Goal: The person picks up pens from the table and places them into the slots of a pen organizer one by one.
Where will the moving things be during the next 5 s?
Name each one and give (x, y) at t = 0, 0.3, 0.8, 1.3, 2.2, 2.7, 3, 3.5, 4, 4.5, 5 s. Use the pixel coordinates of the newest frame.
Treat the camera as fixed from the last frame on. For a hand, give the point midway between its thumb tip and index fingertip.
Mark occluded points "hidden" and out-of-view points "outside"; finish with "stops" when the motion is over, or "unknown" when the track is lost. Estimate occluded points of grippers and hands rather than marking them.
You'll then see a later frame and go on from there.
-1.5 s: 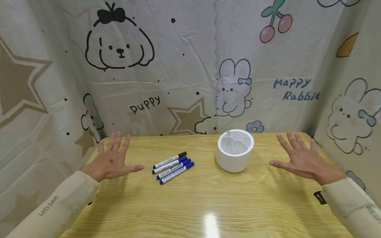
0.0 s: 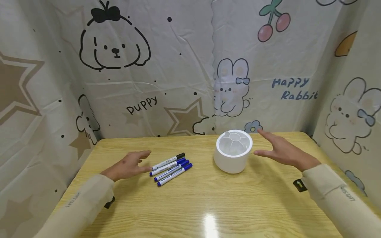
white marker with black cap: (168, 161) (168, 161) (168, 161) (169, 160) (177, 140) (189, 132) (197, 131) (209, 125) (217, 124) (224, 124) (230, 124)
left hand: (153, 158) (155, 162) (157, 164) (157, 162) (164, 136) (176, 128) (184, 125) (195, 120) (204, 117) (214, 116) (226, 116)

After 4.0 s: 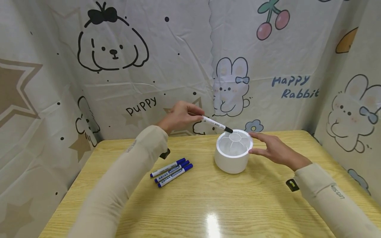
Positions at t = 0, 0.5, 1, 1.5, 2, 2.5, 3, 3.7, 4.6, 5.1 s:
white marker with black cap: (216, 124) (224, 124) (230, 123) (232, 125) stops
white marker with blue cap: (168, 167) (168, 167) (168, 167) (168, 167) (168, 167) (168, 167) (168, 167) (168, 167) (165, 166) (168, 154)
left hand: (203, 117) (213, 116) (225, 116) (230, 117) (218, 120) (202, 126) (188, 142) (171, 160) (158, 165) (160, 145)

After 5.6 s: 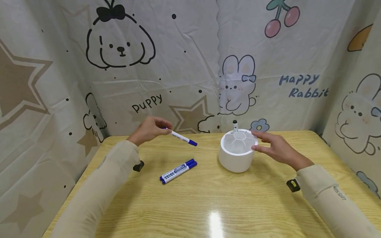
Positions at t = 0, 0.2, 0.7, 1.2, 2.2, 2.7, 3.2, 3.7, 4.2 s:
white marker with blue cap: (183, 138) (187, 134) (201, 124) (215, 124) (228, 128) stops
left hand: (172, 130) (176, 126) (191, 116) (205, 115) (219, 122) (202, 132) (185, 147) (176, 158) (170, 170)

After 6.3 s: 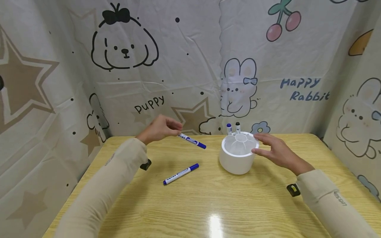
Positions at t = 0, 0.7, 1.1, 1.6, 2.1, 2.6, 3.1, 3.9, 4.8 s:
white marker with blue cap: (192, 141) (203, 135) (212, 132) (220, 134) (223, 137) (227, 143) stops
left hand: (182, 131) (193, 124) (202, 121) (212, 122) (222, 124) (212, 130) (196, 147) (176, 167) (172, 176)

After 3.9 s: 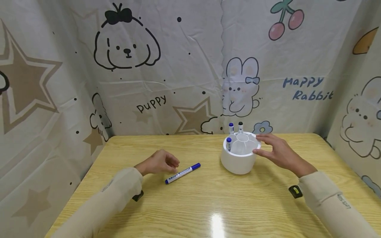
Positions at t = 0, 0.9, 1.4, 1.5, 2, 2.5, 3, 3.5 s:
white marker with blue cap: (183, 173) (184, 174) (190, 168) (192, 167) (202, 155) (211, 148) (220, 141) (229, 142)
left hand: (178, 166) (174, 175) (179, 163) (180, 160) (188, 148) (196, 141) (206, 134) (217, 133)

